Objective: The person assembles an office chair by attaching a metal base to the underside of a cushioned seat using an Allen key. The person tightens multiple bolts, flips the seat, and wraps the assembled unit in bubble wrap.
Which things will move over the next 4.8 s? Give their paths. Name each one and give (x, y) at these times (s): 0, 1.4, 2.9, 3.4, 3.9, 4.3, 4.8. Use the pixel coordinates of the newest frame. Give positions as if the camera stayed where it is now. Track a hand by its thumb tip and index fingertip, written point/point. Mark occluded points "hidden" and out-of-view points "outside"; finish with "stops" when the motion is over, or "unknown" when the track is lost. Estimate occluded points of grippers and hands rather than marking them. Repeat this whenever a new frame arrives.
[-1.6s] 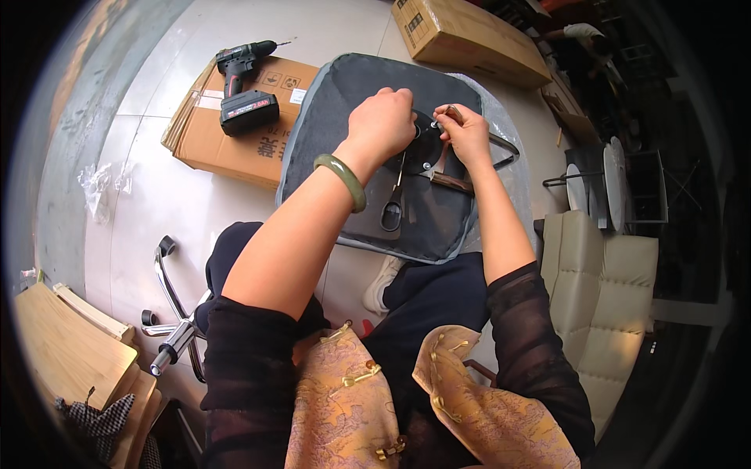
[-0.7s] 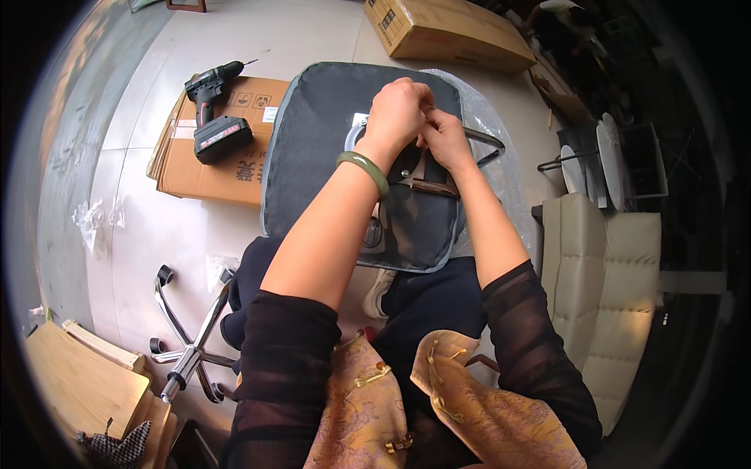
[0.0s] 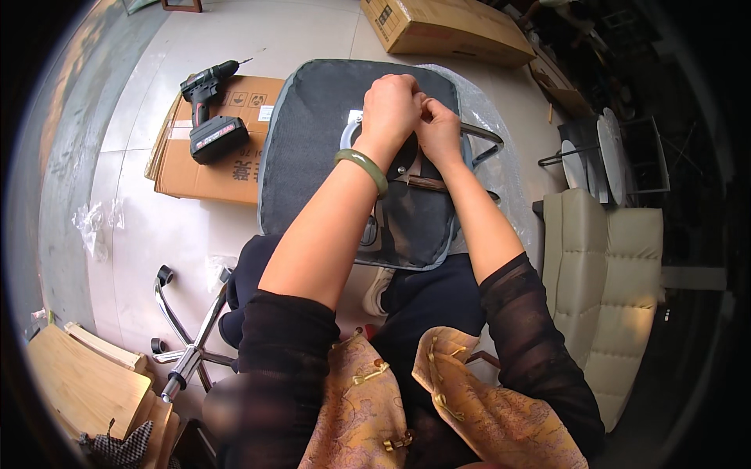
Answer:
silver Allen key: hidden hidden (369, 102) (365, 98) (360, 94) (356, 92) (363, 98)
left hand: (419, 98)/(413, 94) (415, 105)/(415, 100) (345, 80)/(339, 83) (360, 93)/(358, 87) (369, 106)/(376, 101) (354, 96)/(334, 101) (364, 97)/(366, 94)
right hand: (408, 112)/(412, 112) (411, 115)/(407, 111) (361, 111)/(359, 108) (353, 113)/(353, 104) (366, 117)/(363, 114) (354, 116)/(355, 110) (357, 114)/(355, 112)

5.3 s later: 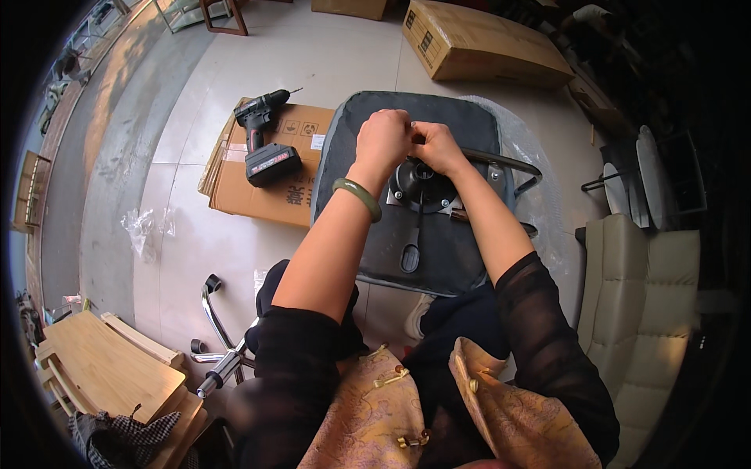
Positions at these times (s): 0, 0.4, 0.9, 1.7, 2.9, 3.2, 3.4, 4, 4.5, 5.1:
silver Allen key: (408, 131) (407, 131) hidden hidden (404, 156) (407, 163) hidden hidden hidden hidden
left hand: (410, 129)/(402, 128) (413, 136)/(400, 134) (411, 136)/(396, 137) (392, 161)/(391, 160) (400, 166)/(391, 163) (401, 174)/(396, 168) (403, 175)/(398, 171) (399, 176)/(384, 173) (399, 176)/(399, 171) (400, 184)/(408, 177)
right hand: (402, 147)/(402, 142) (406, 146)/(402, 143) (407, 147)/(404, 144) (399, 178)/(398, 168) (398, 187)/(398, 177) (399, 185)/(400, 176) (399, 187)/(399, 181) (398, 187)/(400, 182) stops

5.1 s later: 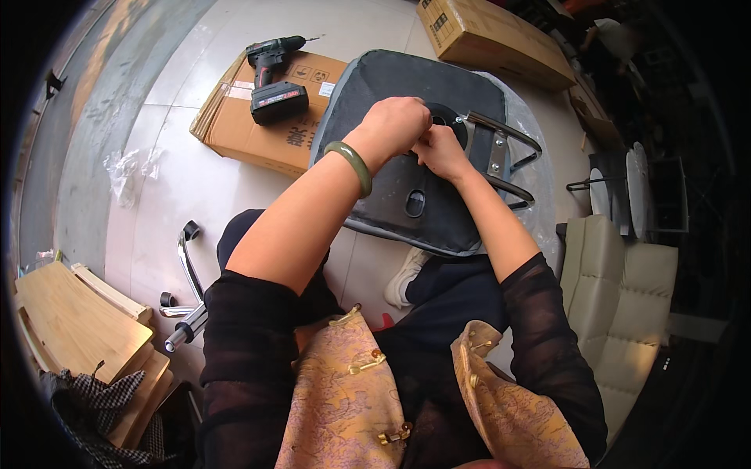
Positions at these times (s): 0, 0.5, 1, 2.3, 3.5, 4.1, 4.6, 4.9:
left hand: (409, 135)/(417, 130) (410, 127)/(392, 121) (415, 137)/(412, 128) (402, 133)/(399, 130) (394, 153)/(373, 153) (395, 153)/(372, 153) (411, 148)/(406, 155) (425, 150)/(415, 159)
right hand: (406, 143)/(405, 141) (401, 139)/(403, 132) (407, 141)/(405, 139) (404, 138)/(399, 134) (420, 146)/(429, 147) (414, 150)/(424, 151) (416, 157)/(423, 167) (396, 187)/(427, 158)

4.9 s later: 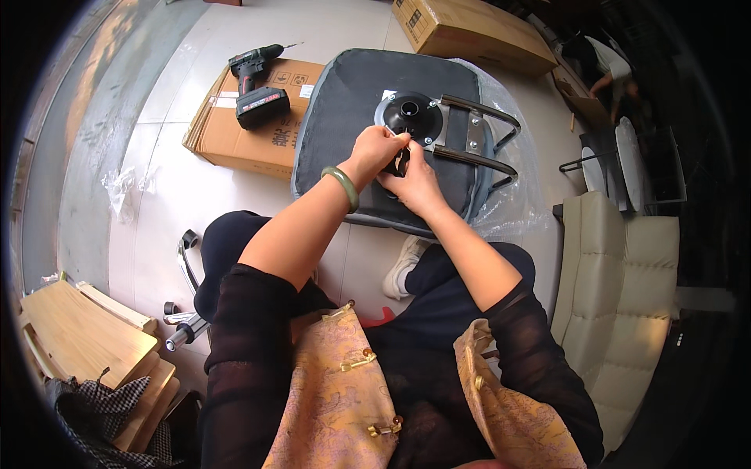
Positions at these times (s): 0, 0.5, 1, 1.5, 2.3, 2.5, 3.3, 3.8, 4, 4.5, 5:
silver Allen key: hidden hidden hidden hidden (379, 133) (371, 125) (406, 128) (402, 79) (398, 94) (391, 98) (396, 94)
left hand: (404, 137)/(396, 148) (393, 142)/(386, 151) (390, 146)/(387, 150) (374, 148)/(369, 149) (363, 132)/(362, 129) (358, 129)/(354, 127) (397, 162)/(386, 164) (409, 189)/(385, 179) (419, 193)/(401, 187) (420, 195)/(405, 191) (423, 199)/(407, 191)
right hand: (378, 174)/(407, 144) (377, 175)/(398, 152) (375, 181)/(400, 154) (377, 182)/(400, 154) (378, 186)/(404, 156) (379, 186)/(404, 155) (415, 103)/(410, 109) (408, 83)/(403, 79) (405, 91)/(400, 89) (407, 93)/(399, 96) (402, 93)/(401, 86)

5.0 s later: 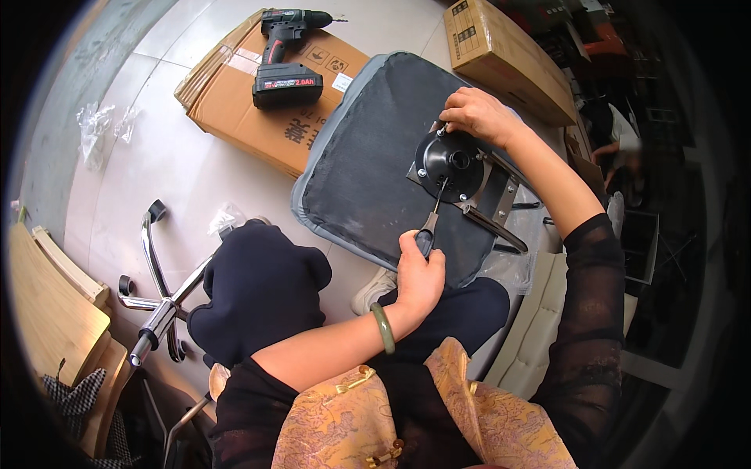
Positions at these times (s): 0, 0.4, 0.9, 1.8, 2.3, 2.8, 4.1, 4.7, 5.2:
silver Allen key: (442, 127) (441, 132) (441, 133) (441, 114) (447, 127) (431, 106) (271, 131) (452, 119) (449, 130)
left hand: (434, 251)/(418, 235) (434, 251)/(419, 234) (435, 251)/(421, 235) (437, 252)/(423, 235) (438, 252)/(423, 236) (439, 251)/(421, 234) (438, 246)/(426, 230) (434, 248)/(423, 234) (429, 227)/(406, 210)
right hand: (449, 129)/(450, 120) (447, 134)/(462, 136) (444, 134)/(457, 139) (447, 115)/(451, 112) (447, 125)/(444, 116) (452, 119)/(450, 113) (298, 135)/(295, 130) (468, 135)/(465, 127) (455, 141)/(455, 136)

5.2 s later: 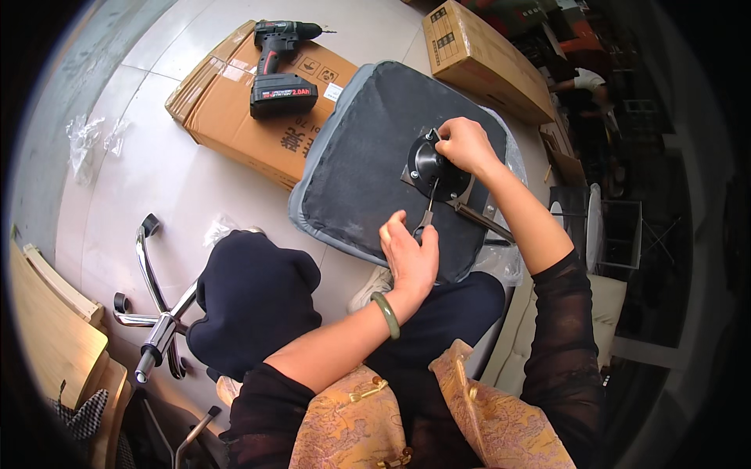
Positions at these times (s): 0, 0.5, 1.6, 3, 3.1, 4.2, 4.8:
silver Allen key: (437, 135) (405, 116) hidden (410, 137) (411, 137) (417, 138) (413, 146)
left hand: (423, 226)/(400, 212) (412, 138)/(406, 127) (309, 108)/(307, 111) (411, 137)/(402, 141) (412, 137)/(403, 141) (418, 139)/(414, 152) (407, 162)/(401, 142)
right hand: (443, 145)/(442, 139) (433, 135)/(433, 126) (477, 180)/(473, 166) (482, 195)/(480, 184) (482, 194)/(479, 183) (476, 190)/(473, 180) (430, 130)/(423, 124)

